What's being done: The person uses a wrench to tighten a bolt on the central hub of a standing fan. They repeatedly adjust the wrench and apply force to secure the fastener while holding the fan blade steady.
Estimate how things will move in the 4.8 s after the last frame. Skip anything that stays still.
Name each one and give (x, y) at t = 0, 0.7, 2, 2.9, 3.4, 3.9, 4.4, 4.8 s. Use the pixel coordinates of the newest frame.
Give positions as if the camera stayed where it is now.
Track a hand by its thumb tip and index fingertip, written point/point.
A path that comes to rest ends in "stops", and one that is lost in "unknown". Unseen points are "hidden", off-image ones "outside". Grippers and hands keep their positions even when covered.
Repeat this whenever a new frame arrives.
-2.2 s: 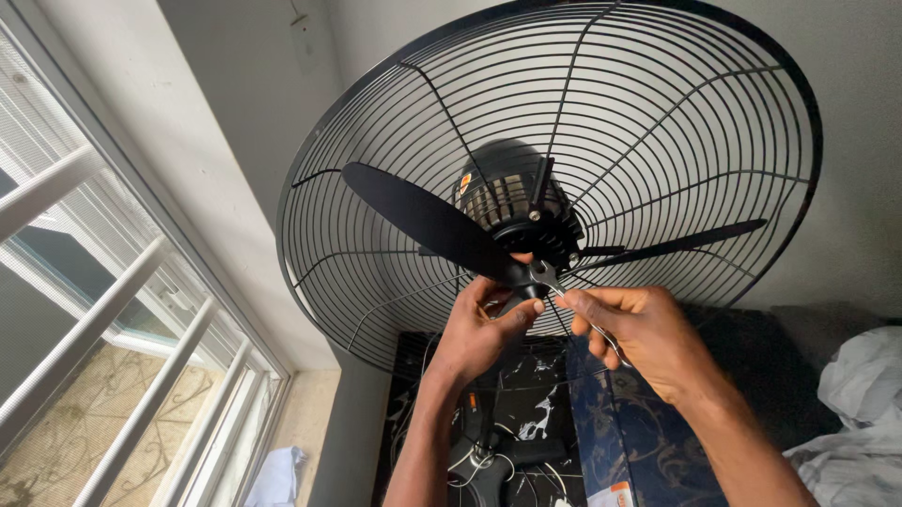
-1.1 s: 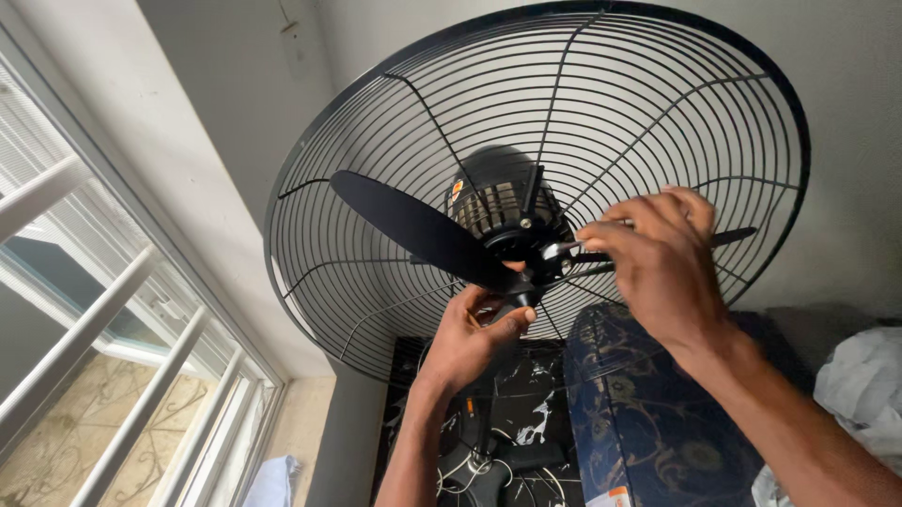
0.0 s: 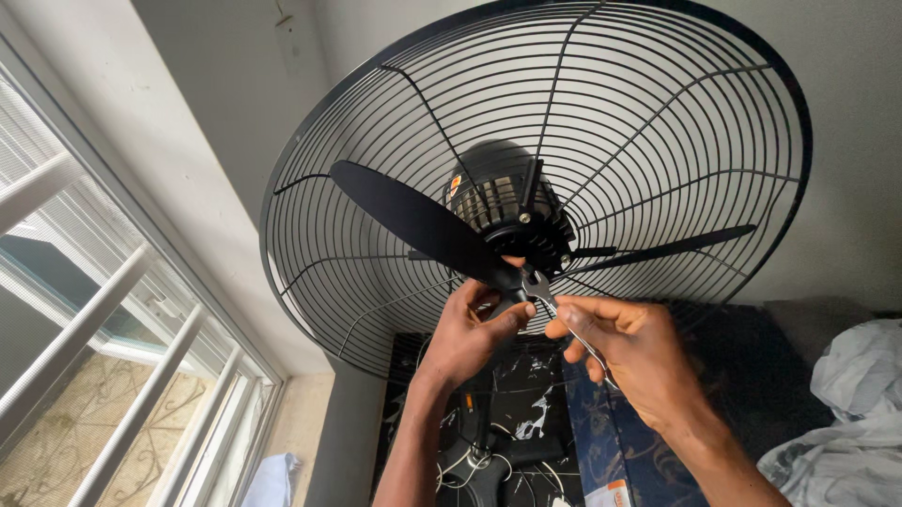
silver open-ended wrench: (571, 328) (571, 325) (581, 322) (498, 323) (530, 327) (590, 315) (546, 336) (549, 328)
left hand: (532, 310)/(520, 278) (531, 316)/(520, 273) (531, 310)/(518, 282) (516, 307)/(519, 280) (525, 312)/(519, 281) (532, 315)/(518, 285) (524, 319)/(518, 282) (526, 315)/(512, 296)
right hand: (569, 313)/(555, 302) (566, 303)/(552, 305) (580, 295)/(548, 300) (517, 293)/(493, 298) (539, 298)/(516, 302) (590, 299)/(561, 299) (549, 304)/(516, 315) (551, 294)/(521, 306)

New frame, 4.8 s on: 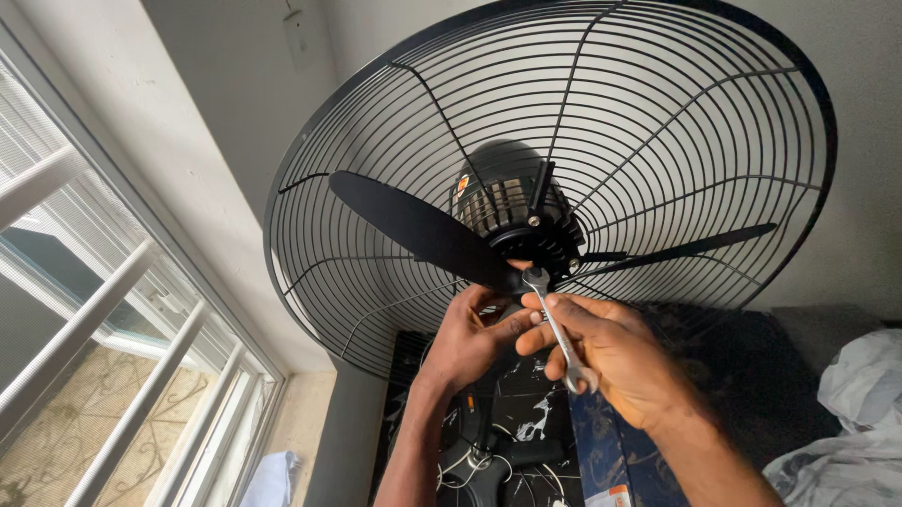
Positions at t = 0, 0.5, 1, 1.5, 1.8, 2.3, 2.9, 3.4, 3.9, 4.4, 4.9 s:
silver open-ended wrench: (557, 331) (630, 304) (527, 351) (508, 321) (540, 328) (598, 305) (544, 338) (587, 324) (556, 349) (514, 326) (593, 312)
left hand: (533, 318)/(520, 298) (536, 320)/(525, 273) (530, 321)/(525, 269) (526, 320)/(527, 270) (531, 311)/(524, 268) (533, 315)/(521, 279) (529, 318)/(522, 282) (536, 320)/(524, 278) (522, 324)/(521, 276) (526, 320)/(521, 273) (535, 319)/(527, 281)
right hand: (560, 297)/(529, 308) (614, 278)/(580, 280) (542, 320)/(512, 323) (529, 292)/(503, 294) (549, 297)/(522, 304) (594, 280)/(562, 291) (547, 305)/(516, 314) (572, 291)/(558, 308) (568, 305)/(529, 318) (531, 295)/(502, 298) (571, 278)/(558, 302)

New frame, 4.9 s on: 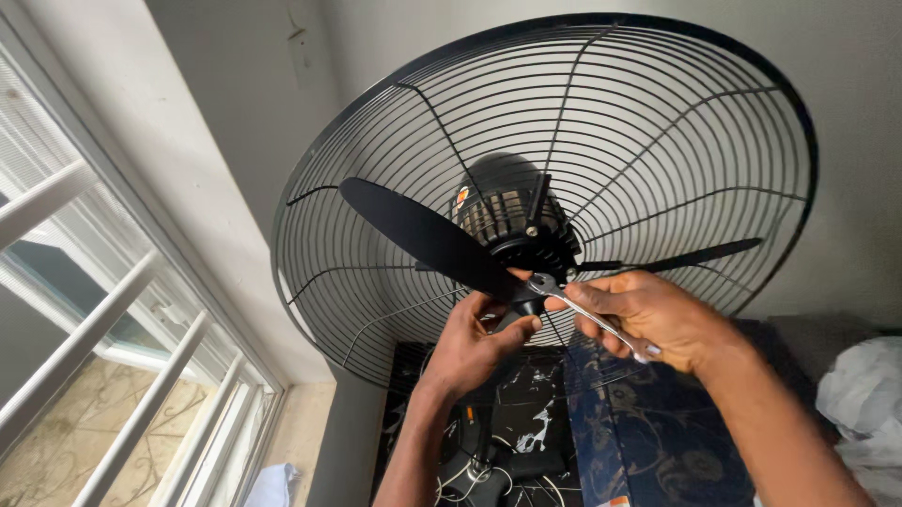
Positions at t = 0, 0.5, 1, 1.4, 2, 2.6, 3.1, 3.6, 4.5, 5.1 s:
silver open-ended wrench: (592, 318) (573, 362) (568, 359) (559, 341) (576, 325) (582, 341) (515, 339) (584, 318) (560, 339) (574, 307)
right hand: (570, 286)/(557, 309) (563, 324)/(532, 332) (555, 309)/(521, 338) (548, 300)/(517, 329) (548, 299)/(557, 328) (593, 306)/(560, 324) (533, 304)/(504, 323) (567, 289)/(565, 317) (552, 299)/(519, 321) (556, 311)/(560, 310)

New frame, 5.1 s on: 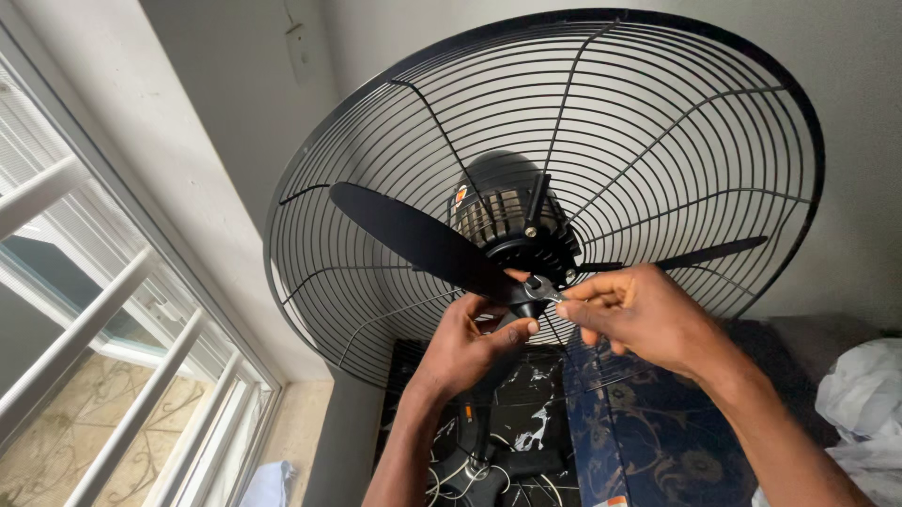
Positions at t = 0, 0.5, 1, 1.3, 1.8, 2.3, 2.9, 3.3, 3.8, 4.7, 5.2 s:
silver open-ended wrench: (578, 307) (576, 357) (510, 339) (519, 333) (614, 324) (552, 347) (627, 312) (568, 363) (517, 338) (588, 354) (547, 344)
right hand: (560, 311)/(564, 310) (584, 314)/(555, 331) (527, 308)/(503, 316) (534, 302)/(510, 306) (601, 306)/(572, 303) (552, 308)/(518, 330) (617, 288)/(588, 304) (571, 319)/(532, 333) (534, 306)/(504, 314) (586, 309)/(543, 334) (547, 301)/(513, 323)

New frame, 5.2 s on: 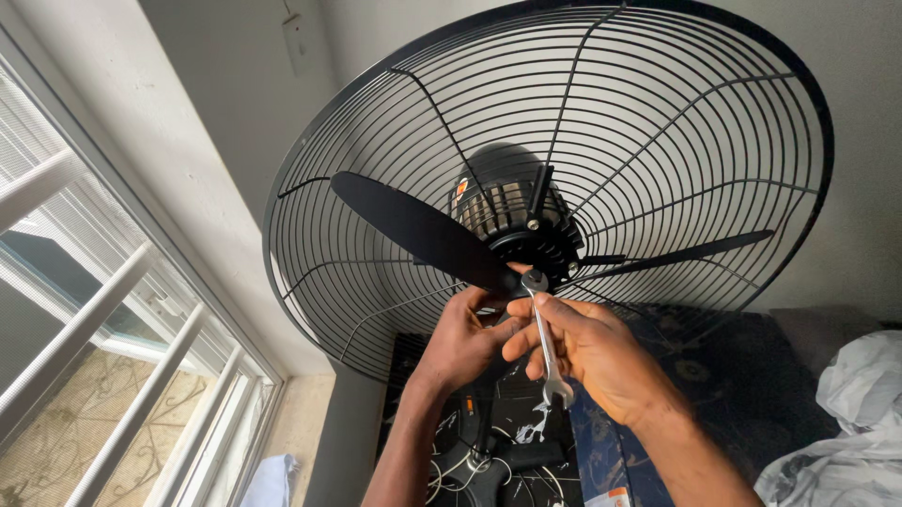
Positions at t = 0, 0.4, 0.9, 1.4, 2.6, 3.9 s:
silver open-ended wrench: (545, 338) (605, 310) (565, 354) (501, 325) (622, 324) (568, 335)
left hand: (523, 319)/(520, 288) (536, 322)/(527, 280) (530, 324)/(526, 292) (519, 314)/(510, 307) (538, 322)/(532, 281) (527, 322)/(527, 286)
right hand: (546, 295)/(511, 317) (587, 272)/(559, 300) (567, 312)/(531, 332) (532, 291)/(508, 302) (603, 279)/(573, 300) (558, 294)/(527, 312)

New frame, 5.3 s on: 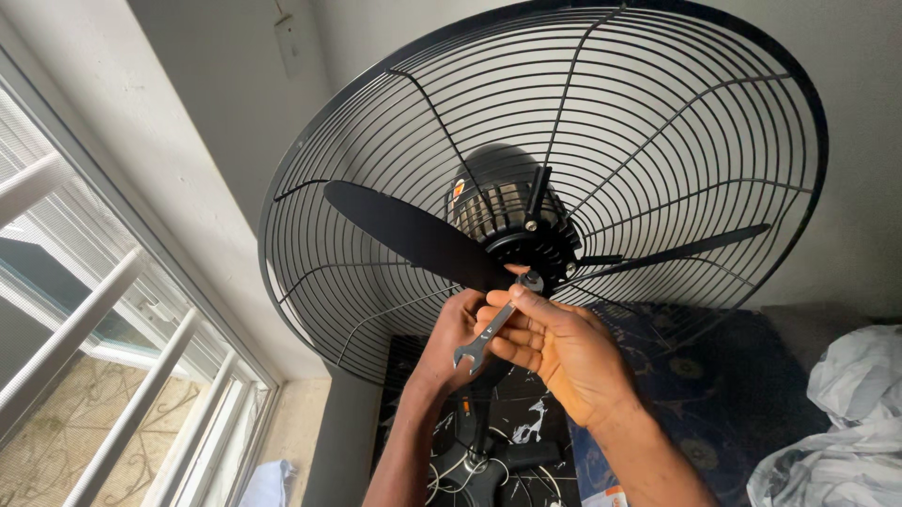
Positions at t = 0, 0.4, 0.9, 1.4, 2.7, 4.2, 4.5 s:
silver open-ended wrench: (498, 323) (506, 321) (620, 321) (554, 352) (529, 347) (587, 347) (541, 348)
left hand: (507, 332)/(497, 318) (513, 328)/(508, 316) (534, 323)/(525, 281) (517, 330)/(520, 294) (523, 321)/(523, 286) (525, 325)/(524, 285) (520, 321)/(520, 294)
right hand: (524, 290)/(494, 300) (528, 288)/(503, 292) (594, 283)/(564, 283) (543, 308)/(514, 330) (544, 301)/(507, 324) (580, 296)/(537, 318) (542, 298)/(505, 321)

